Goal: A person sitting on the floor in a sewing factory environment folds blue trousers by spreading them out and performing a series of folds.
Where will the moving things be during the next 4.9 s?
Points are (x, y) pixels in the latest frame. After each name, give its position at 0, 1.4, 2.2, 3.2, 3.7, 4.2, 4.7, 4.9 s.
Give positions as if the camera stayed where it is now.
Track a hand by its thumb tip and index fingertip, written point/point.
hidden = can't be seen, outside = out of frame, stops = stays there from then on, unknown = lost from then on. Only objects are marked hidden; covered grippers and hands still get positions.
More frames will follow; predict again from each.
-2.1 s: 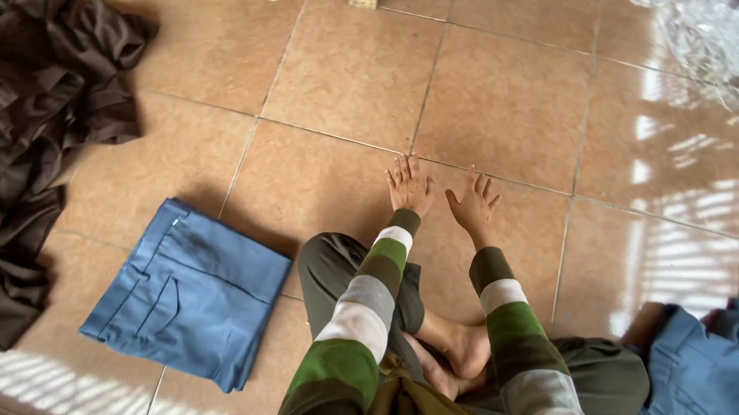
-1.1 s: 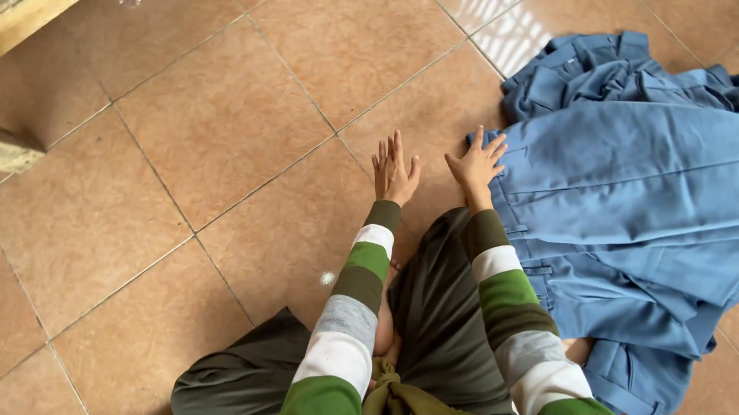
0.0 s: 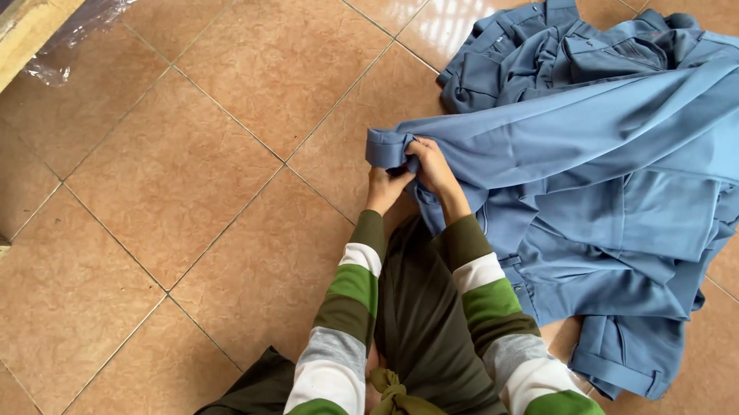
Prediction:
blue trousers: (577, 129) (211, 193) (142, 297) (202, 228) (202, 214) (124, 277) (38, 363) (63, 338)
left hand: (415, 171)/(402, 161) (224, 243)/(229, 246) (252, 283)/(194, 257) (197, 296)/(193, 295) (199, 306)/(195, 304) (173, 307)/(163, 294) (181, 304)/(142, 282) (182, 304)/(144, 282)
right hand: (404, 150)/(404, 150) (272, 232)/(274, 222) (205, 245)/(195, 237) (277, 256)/(282, 209) (307, 246)/(302, 220) (244, 260)/(222, 250) (175, 293)/(148, 286) (197, 284)/(162, 272)

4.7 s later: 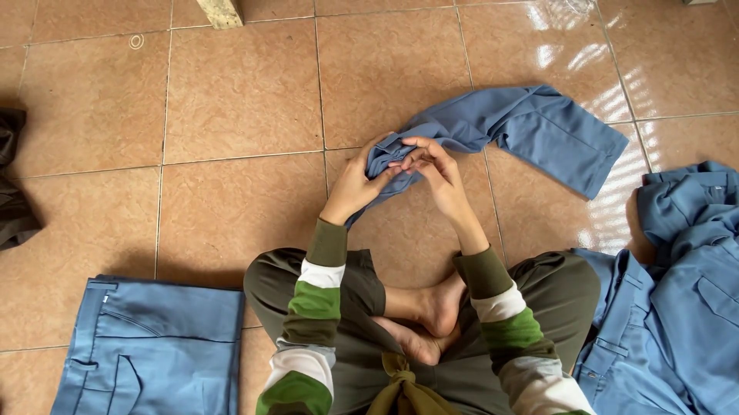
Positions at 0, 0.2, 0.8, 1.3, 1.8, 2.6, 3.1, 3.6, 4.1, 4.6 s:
blue trousers: (473, 120) (474, 120) (466, 133) (445, 154) (385, 182) (430, 164) (409, 172) (372, 174) (335, 174) (319, 170)
left hand: (401, 173)/(392, 135) (393, 174)/(390, 136) (359, 174)/(363, 147) (309, 143)/(306, 126) (203, 135)/(204, 135) (325, 154)/(290, 139) (334, 192)/(312, 173) (396, 211)/(374, 183) (357, 197)/(324, 180) (403, 216)/(364, 185)
right hand: (416, 161)/(404, 141) (416, 170)/(414, 140) (424, 169)/(439, 139) (426, 184)/(433, 170) (491, 190)/(487, 189) (466, 164)/(487, 138) (451, 196)/(465, 178) (447, 203)/(462, 184) (472, 207)/(487, 189) (461, 202)/(500, 182)

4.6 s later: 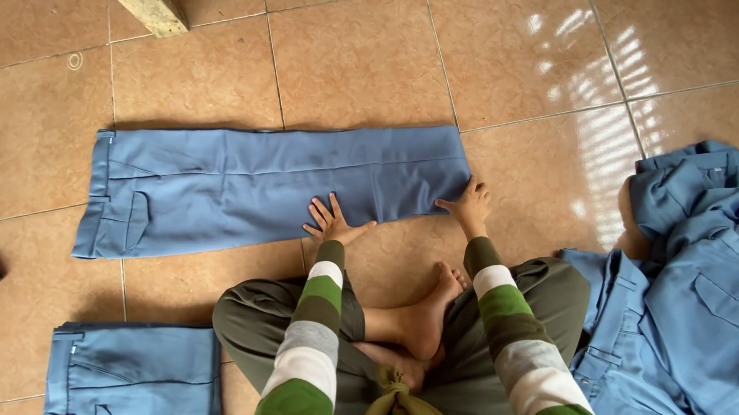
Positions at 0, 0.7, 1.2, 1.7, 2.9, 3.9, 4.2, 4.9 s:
blue trousers: (277, 187) (275, 176) (276, 171) (277, 173) (287, 178) stops
left hand: (373, 224)/(329, 193) (375, 237)/(330, 194) (375, 237)/(330, 193) (377, 238)/(333, 194) (380, 238)/(333, 195) stops
right hand: (434, 202)/(474, 176) (454, 176)/(476, 170) (472, 160)/(463, 164) (476, 186)/(498, 162) (450, 170)/(472, 150) (453, 169)/(474, 150) (453, 170)/(475, 150) (383, 193)/(393, 165)

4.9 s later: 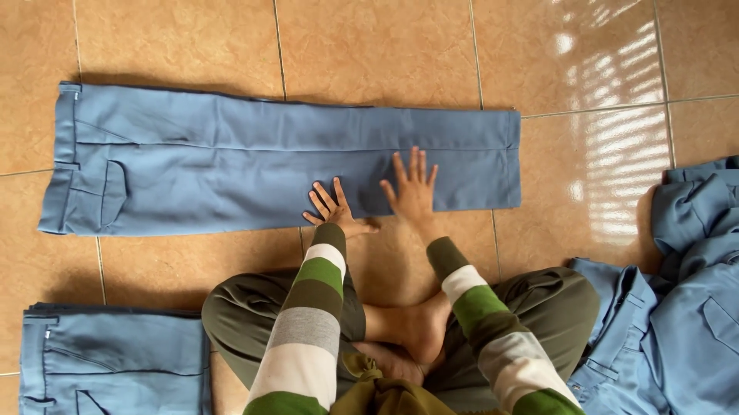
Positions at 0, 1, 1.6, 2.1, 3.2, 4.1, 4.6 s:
blue trousers: (281, 161) (281, 161) (281, 161) (281, 161) (260, 161) (286, 158) (344, 154)
right hand: (381, 183)/(396, 153) (465, 174)/(485, 155) (359, 193)/(362, 166) (477, 148)/(494, 125) (401, 167)/(412, 145) (435, 169)/(448, 145) (494, 169)/(508, 145)

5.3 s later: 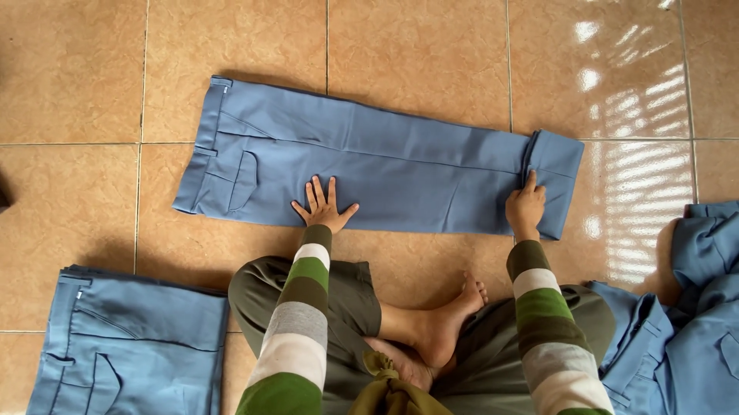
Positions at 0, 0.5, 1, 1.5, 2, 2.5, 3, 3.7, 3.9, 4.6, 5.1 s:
blue trousers: (375, 167) (347, 163) (338, 162) (342, 161) (342, 161) (342, 161) (342, 161) (356, 173) (344, 174) (416, 186) (426, 186)
left hand: (356, 205)/(331, 178) (350, 195)/(329, 179) (345, 192)/(328, 179) (346, 196)/(330, 177) (396, 176)/(384, 151) (400, 177)/(381, 150) (386, 200)/(374, 170) (383, 212)/(373, 186) (391, 214)/(379, 188) (345, 206)/(327, 181) (347, 209)/(328, 187)
right hand: (520, 192)/(534, 172) (387, 188)/(394, 166) (349, 203)/(342, 175) (433, 185)/(450, 163) (399, 183)/(399, 158) (458, 163)/(483, 140) (430, 202)/(443, 177) (483, 192)/(491, 183) (431, 188)/(448, 168) (483, 208)/(500, 188) (472, 183)/(489, 169)

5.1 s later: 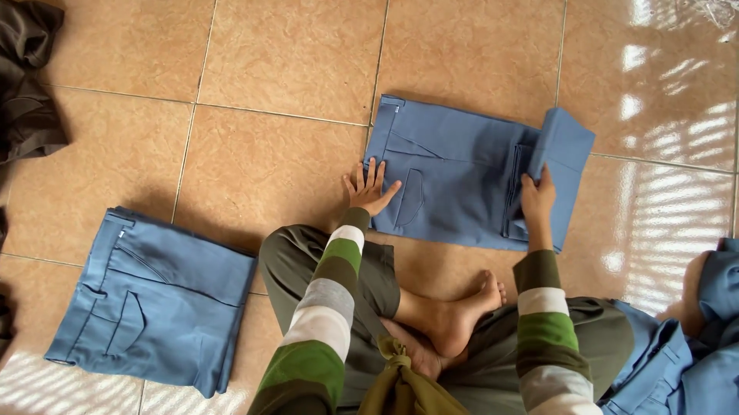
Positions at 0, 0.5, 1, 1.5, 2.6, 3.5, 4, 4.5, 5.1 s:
blue trousers: (473, 176) (450, 176) (441, 165) (438, 151) (450, 148) (443, 171) (536, 150) (472, 148) (452, 152)
left hand: (398, 185)/(381, 162) (391, 170)/(383, 168) (421, 181)/(413, 153) (400, 152)/(412, 112) (432, 150)/(423, 122) (414, 181)/(393, 156) (441, 164)/(429, 148) (403, 148)/(390, 137) (447, 201)/(432, 167)
right hand: (526, 175)/(544, 163) (377, 196)/(395, 165) (425, 182)/(432, 159) (456, 186)/(486, 158) (466, 153)/(487, 132) (472, 191)/(490, 183) (560, 150)/(570, 136) (403, 163)/(420, 136) (503, 183)/(513, 195)

